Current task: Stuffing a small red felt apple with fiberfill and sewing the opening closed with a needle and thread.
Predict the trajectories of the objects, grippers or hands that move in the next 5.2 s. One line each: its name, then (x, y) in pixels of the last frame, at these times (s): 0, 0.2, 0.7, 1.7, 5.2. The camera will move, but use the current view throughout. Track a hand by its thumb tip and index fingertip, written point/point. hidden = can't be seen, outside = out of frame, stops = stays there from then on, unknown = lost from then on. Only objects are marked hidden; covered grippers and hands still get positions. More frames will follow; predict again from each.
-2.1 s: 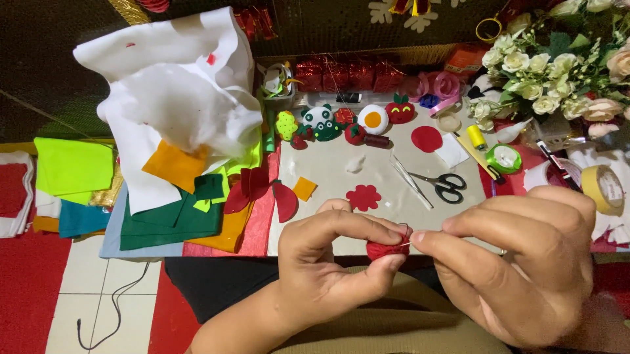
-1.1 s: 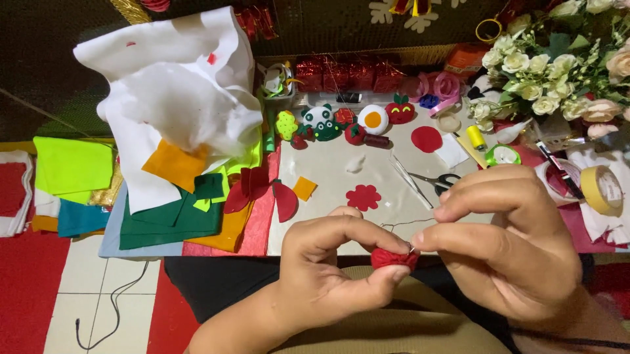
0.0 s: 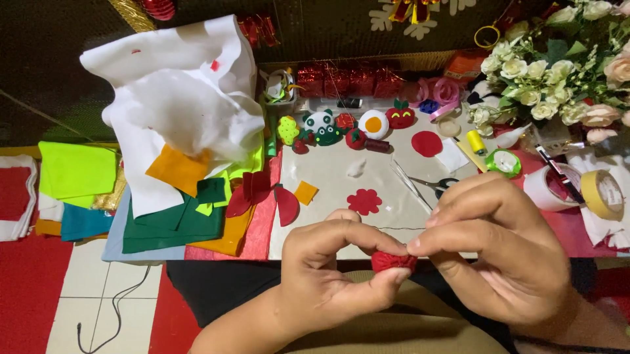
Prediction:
small red felt apple: (394, 262) (392, 262) (386, 255) (387, 240) (352, 202)
sewing needle with thread: (408, 256) (408, 257) (409, 240) (387, 260) hidden
left hand: (406, 271)/(397, 250) (406, 270)/(396, 250) (400, 261)/(390, 245) (403, 245)/(391, 232) (350, 193)/(355, 195)
right hand: (426, 247)/(415, 242) (421, 248)/(416, 244) (428, 227)/(424, 226) (404, 258)/(389, 245) unknown

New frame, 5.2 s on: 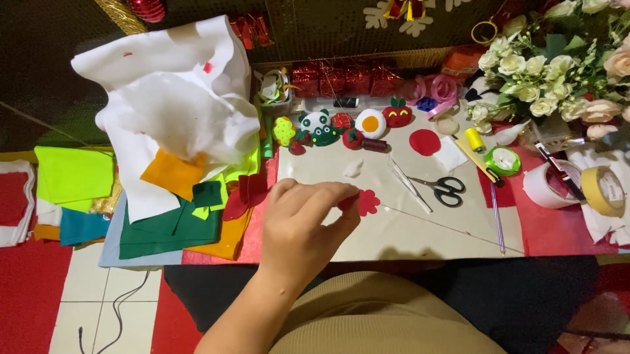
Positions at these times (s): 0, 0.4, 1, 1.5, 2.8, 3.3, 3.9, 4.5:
small red felt apple: (348, 203) (371, 222) (376, 221) (383, 229) (382, 236) (394, 237) (397, 234) (385, 229)
left hand: (346, 193)/(351, 195) (381, 226)/(378, 217) (391, 228)/(379, 214) (397, 240)/(398, 218) (397, 247)/(392, 228) (403, 248)/(404, 222) (385, 245)/(392, 223) (388, 249)/(383, 216)

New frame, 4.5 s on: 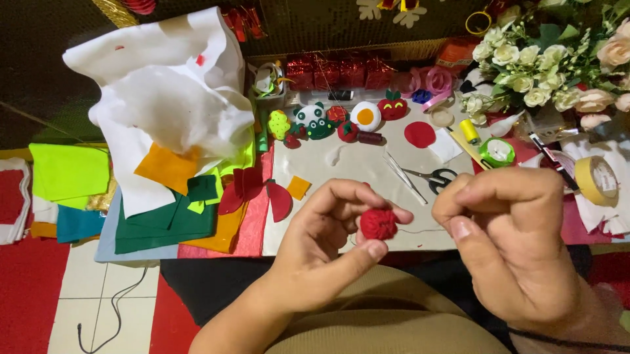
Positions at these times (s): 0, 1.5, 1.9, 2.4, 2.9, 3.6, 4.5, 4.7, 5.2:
small red felt apple: (378, 224) (385, 250) (422, 242) (428, 244) (410, 248) (392, 258) (393, 270) stops
left hand: (382, 244)/(376, 211) (371, 270)/(319, 220) (384, 295)/(383, 233) (396, 299)/(398, 297) (402, 309)/(404, 295) (393, 308)/(394, 295) (394, 315)/(399, 309) stops
right hand: (464, 220)/(476, 200) (395, 315)/(386, 220) (397, 257)/(425, 212) (405, 273)/(433, 214) (400, 270)/(412, 215) (482, 229)/(453, 208) (450, 291)/(444, 280) (450, 289)/(445, 280) (440, 284)/(433, 266)

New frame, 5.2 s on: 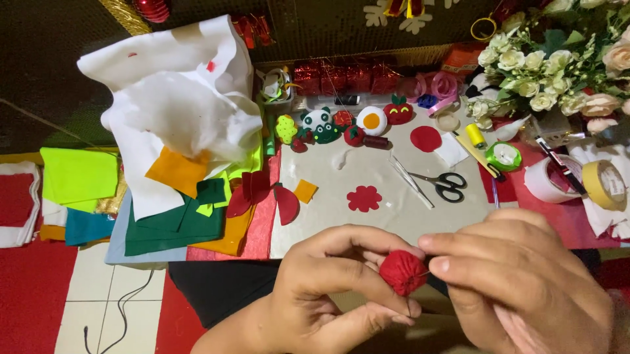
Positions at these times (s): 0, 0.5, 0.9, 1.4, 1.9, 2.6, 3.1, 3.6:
small red felt apple: (403, 271) (398, 271) (395, 268) (394, 267) (398, 271) (396, 275) (398, 271) (396, 251)
sewing needle with thread: (422, 274) (416, 273) (411, 270) (414, 267) (418, 262) (416, 273) (421, 271) hidden
left hand: (399, 313)/(407, 307) (394, 310)/(402, 307) (392, 302)/(402, 300) (388, 300)/(400, 299) (397, 307)/(403, 304) (392, 310)/(403, 309) (399, 305)/(403, 305) (399, 281)/(401, 278)
right hand: (448, 283)/(441, 265) (434, 267)/(428, 255) (428, 271)/(426, 255) (440, 271)/(431, 256) (438, 267)/(430, 255) (429, 280)/(440, 269) (435, 268)/(431, 265) (405, 247)/(396, 237)

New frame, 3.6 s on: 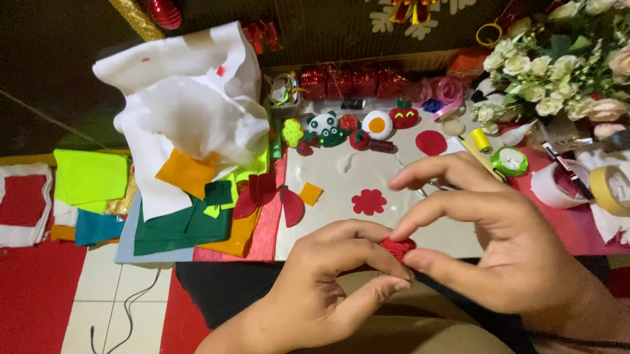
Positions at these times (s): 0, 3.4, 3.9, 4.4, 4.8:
small red felt apple: (399, 250) (396, 221) (409, 221) (400, 226) (405, 208)
left hand: (402, 279)/(404, 276) (416, 232)/(407, 210) (421, 239)/(415, 202) (399, 247)/(395, 204) (407, 226)/(401, 194)

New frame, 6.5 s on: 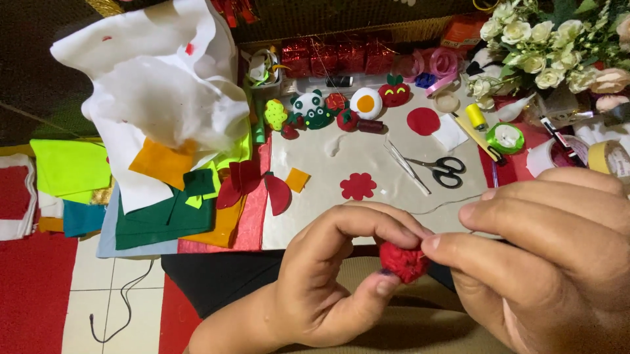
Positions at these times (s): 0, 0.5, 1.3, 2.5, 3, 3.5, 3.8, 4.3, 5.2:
small red felt apple: (404, 261) (401, 257) (395, 259) (393, 258) (392, 253) (395, 253) (395, 255) (393, 259) (382, 229)
sewing needle with thread: (422, 254) (422, 252) (412, 252) (403, 246) (410, 248) (408, 243) (404, 241) (401, 242) (391, 233)
left hand: (387, 280)/(403, 240) (387, 276)/(398, 236) (379, 275)/(384, 230) (394, 280)/(383, 239) (393, 278)/(383, 234) (399, 279)/(386, 234) (395, 280)/(386, 233) (391, 276)/(384, 237) (387, 242)/(379, 214)
right hand: (459, 252)/(435, 238) (459, 249)/(436, 235) (438, 241)/(417, 235) (426, 243)/(411, 238) (431, 244)/(421, 232) (431, 245)/(421, 233) (428, 243)/(416, 233) (420, 244)/(410, 235) (413, 216)/(435, 193)

